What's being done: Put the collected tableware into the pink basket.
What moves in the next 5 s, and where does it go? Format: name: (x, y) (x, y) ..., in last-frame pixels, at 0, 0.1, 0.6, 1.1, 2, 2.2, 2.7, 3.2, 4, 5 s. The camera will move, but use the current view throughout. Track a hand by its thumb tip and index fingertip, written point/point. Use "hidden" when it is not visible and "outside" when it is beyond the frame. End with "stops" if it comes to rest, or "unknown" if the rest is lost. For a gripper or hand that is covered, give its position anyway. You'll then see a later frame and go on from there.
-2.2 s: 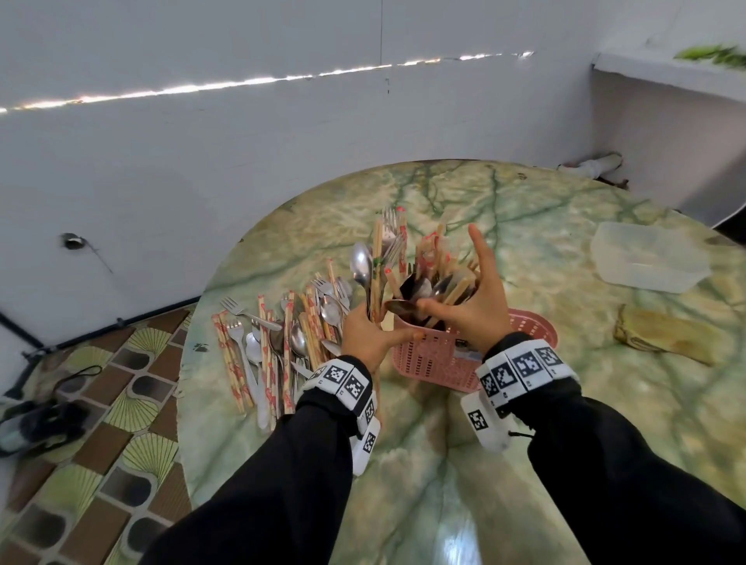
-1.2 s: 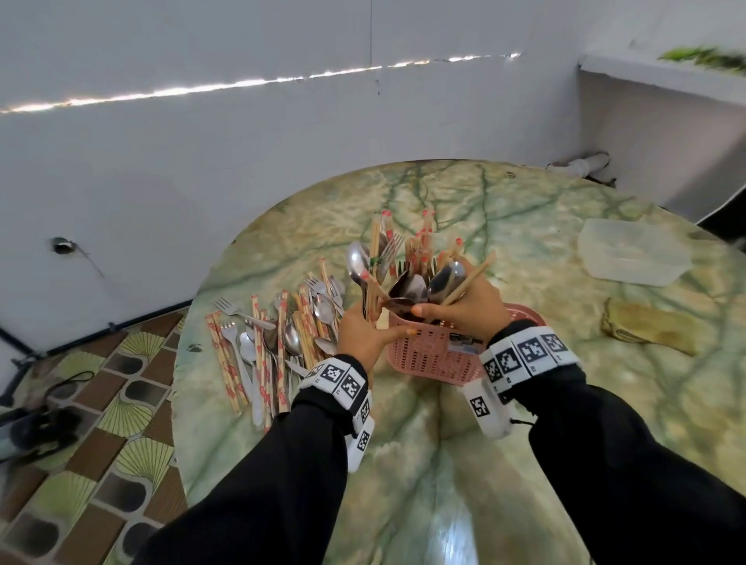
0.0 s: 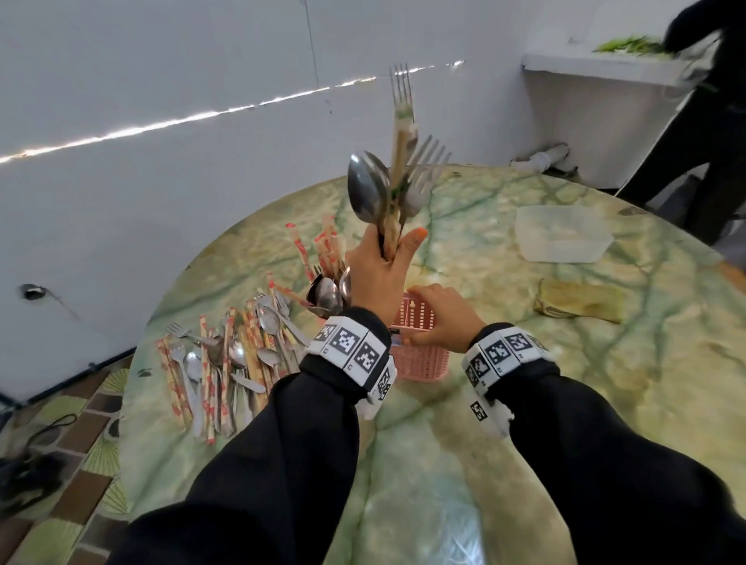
bunch of forks, spoons and chopsticks: (392, 204) (400, 211) (382, 244) (375, 231) (398, 268) (395, 270) (406, 275) (408, 277) (403, 301) (402, 306)
left hand: (417, 227)/(398, 247) (422, 237)/(403, 259) (405, 259)/(402, 269) (411, 248)/(396, 253) (421, 266)/(408, 271) (427, 284)/(407, 283) (438, 307)/(404, 271) (444, 314)/(411, 263) (417, 327)/(393, 263) (206, 345)/(211, 339)
right hand: (402, 338)/(408, 288) (400, 338)/(408, 290) (403, 338)/(408, 286) (402, 337)/(406, 285) (400, 338)/(405, 288) (402, 337)/(408, 287) (402, 321)/(393, 308) (400, 269)/(407, 287) (407, 340)/(405, 291) (325, 383)/(338, 375)

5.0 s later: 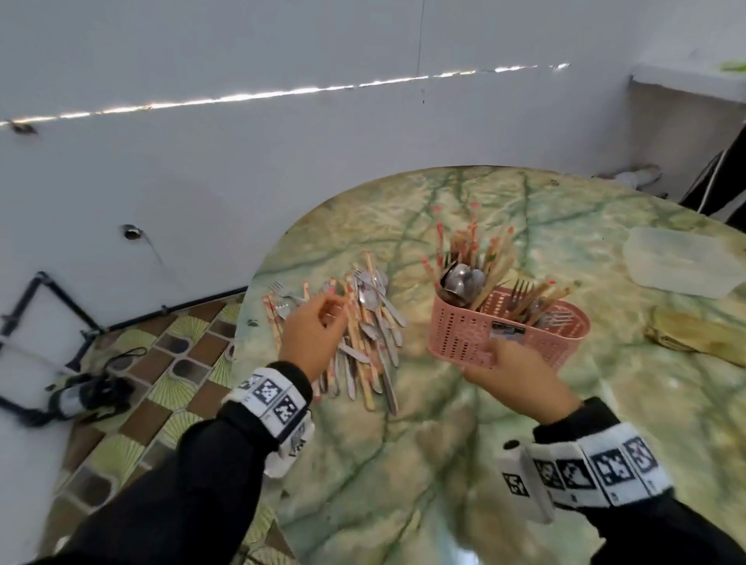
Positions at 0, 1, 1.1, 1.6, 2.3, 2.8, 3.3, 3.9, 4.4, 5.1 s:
bunch of wrapped chopsticks and cutlery: (287, 326) (298, 327) (299, 328) (306, 327) (302, 324) (310, 317) (318, 315) (310, 303) (314, 306) (301, 305)
bunch of wooden chopsticks and spoons: (364, 332) (357, 324) (358, 323) (359, 320) (354, 315) (356, 309) (373, 307) (368, 304) (369, 307) (389, 329)
left hand: (347, 308)/(350, 303) (304, 348)/(291, 339) (307, 348)/(292, 336) (315, 349)/(303, 345) (308, 343)/(302, 335) (310, 332)/(315, 327) (326, 336)/(320, 330) (329, 302)/(318, 314) (348, 304)/(340, 307) (325, 313)/(307, 317)
right hand: (459, 366)/(466, 360) (363, 353)/(377, 346) (364, 352)/(385, 336) (353, 358)/(382, 345) (349, 338)/(360, 334) (363, 335)/(378, 327) (384, 315)/(387, 313) (383, 299)/(381, 285) (373, 316)/(377, 304) (393, 341)/(408, 335)

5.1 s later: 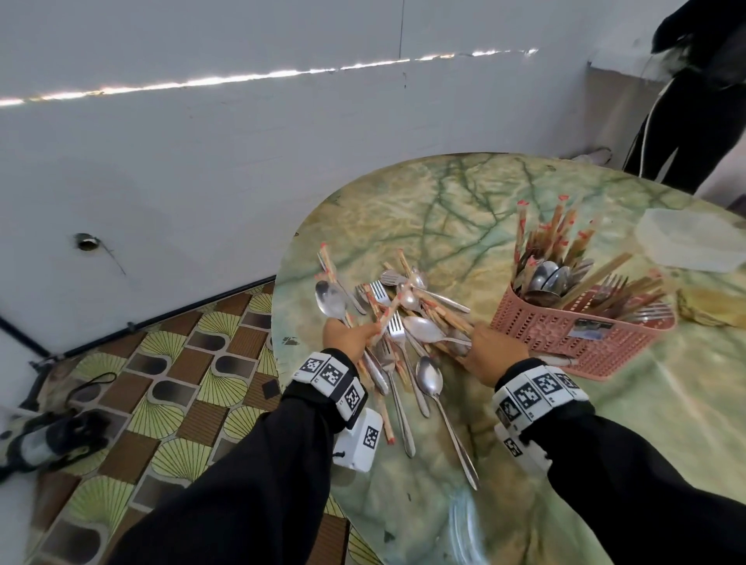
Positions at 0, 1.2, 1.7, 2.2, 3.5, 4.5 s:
bunch of wrapped chopsticks and cutlery: (346, 317) (457, 306) (511, 333) (501, 341) (521, 302) (515, 304)
bunch of wooden chopsticks and spoons: (455, 334) (539, 316) (600, 347) (581, 351) (672, 209) (622, 269)
left hand: (381, 324)/(353, 329) (470, 332)/(470, 310) (532, 361)/(522, 338) (534, 354)/(522, 360) (591, 318)/(522, 302) (557, 322)/(528, 306)
right hand: (462, 347)/(473, 339) (491, 335)/(496, 330) (541, 360)/(553, 355) (538, 372)/(553, 373) (622, 234)/(643, 224) (617, 249)/(600, 238)

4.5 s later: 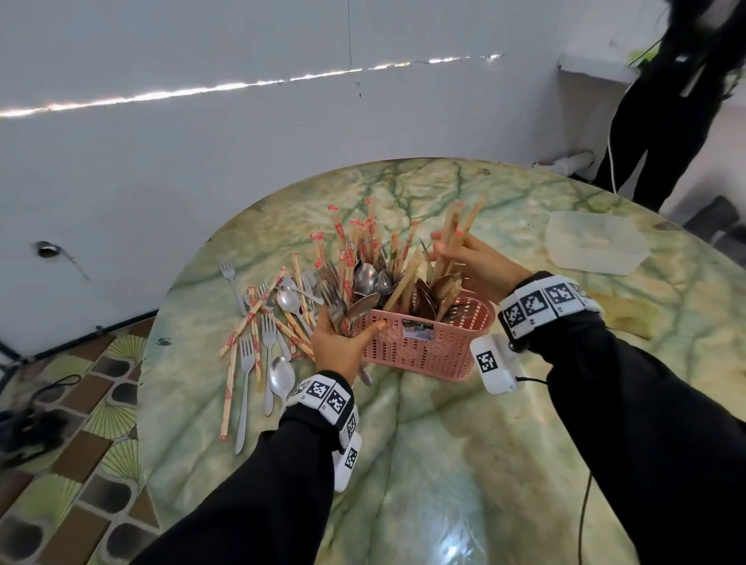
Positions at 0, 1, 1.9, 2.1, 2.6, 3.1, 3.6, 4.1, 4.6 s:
bunch of wrapped chopsticks and cutlery: (340, 305) (375, 243) (424, 235) (432, 242) (440, 256) (444, 273) (438, 278) (429, 279) (429, 279)
bunch of wooden chopsticks and spoons: (444, 270) (446, 287) stops
left hand: (382, 323)/(355, 307) (406, 264)/(418, 270) (438, 259)/(430, 237) (439, 262)/(430, 253) (446, 272)/(434, 259) (439, 295)/(431, 274) (433, 302)/(433, 275) (385, 322)/(333, 290) (380, 285)/(350, 253)
right hand: (424, 251)/(428, 240) (438, 320)/(446, 293) (435, 291)/(441, 294) (436, 290)/(440, 290) (438, 288)/(442, 291) (445, 309)/(437, 290) (413, 308)/(473, 222) (420, 328)/(448, 272) (404, 295)/(433, 269)

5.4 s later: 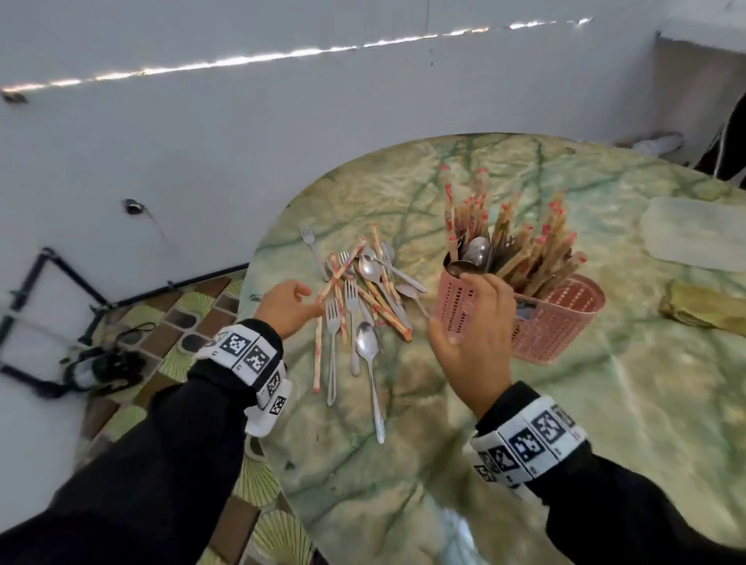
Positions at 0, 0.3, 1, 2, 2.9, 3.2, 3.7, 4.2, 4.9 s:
bunch of forks and wrapped chopsticks: (342, 326) (342, 326) (337, 297) (350, 286) (346, 283) (352, 282) (379, 312) (423, 337) (514, 271)
small bunch of spoons and chopsticks: (380, 294) (380, 294) (377, 285) (375, 277) (391, 285) (399, 292) (433, 329) (475, 361) (657, 329)
left hand: (324, 307)/(310, 292) (336, 342)/(311, 346) (337, 319)/(331, 322) (361, 303)/(352, 309) (356, 295)/(346, 290) (362, 291)/(359, 294) (402, 321)/(395, 325) (448, 355)/(436, 350) (524, 290)/(535, 305)
right hand: (437, 312)/(463, 278) (365, 359)/(379, 365) (384, 304)/(387, 312) (368, 303)/(375, 306) (392, 295)/(389, 296) (395, 304)/(393, 310) (425, 343)/(426, 352) (460, 382)/(454, 383) (656, 382)/(642, 377)

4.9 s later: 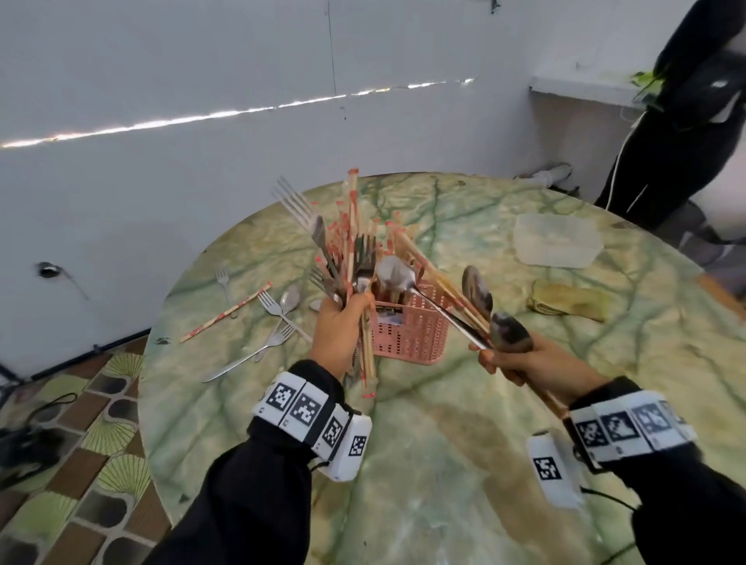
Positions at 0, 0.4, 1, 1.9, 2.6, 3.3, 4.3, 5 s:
bunch of forks and wrapped chopsticks: (347, 280) (365, 256) (375, 276) (369, 282) (373, 284) (389, 221) (438, 235) (416, 236)
small bunch of spoons and chopsticks: (478, 315) (490, 289) (523, 180) (453, 266) (437, 280) stops
left hand: (367, 295)/(370, 305) (387, 271)/(394, 291) (418, 283)/(406, 273) (408, 290)/(390, 297) (407, 287)/(386, 295) (437, 228)/(432, 241) (457, 251)/(449, 242) (440, 248)/(427, 245)
right hand: (479, 357)/(470, 354) (486, 324)/(477, 325) (486, 212)/(485, 209) (424, 295)/(426, 277) (433, 287)/(439, 240) (438, 304)/(432, 283) (442, 297)/(433, 279) (443, 291)/(434, 275)

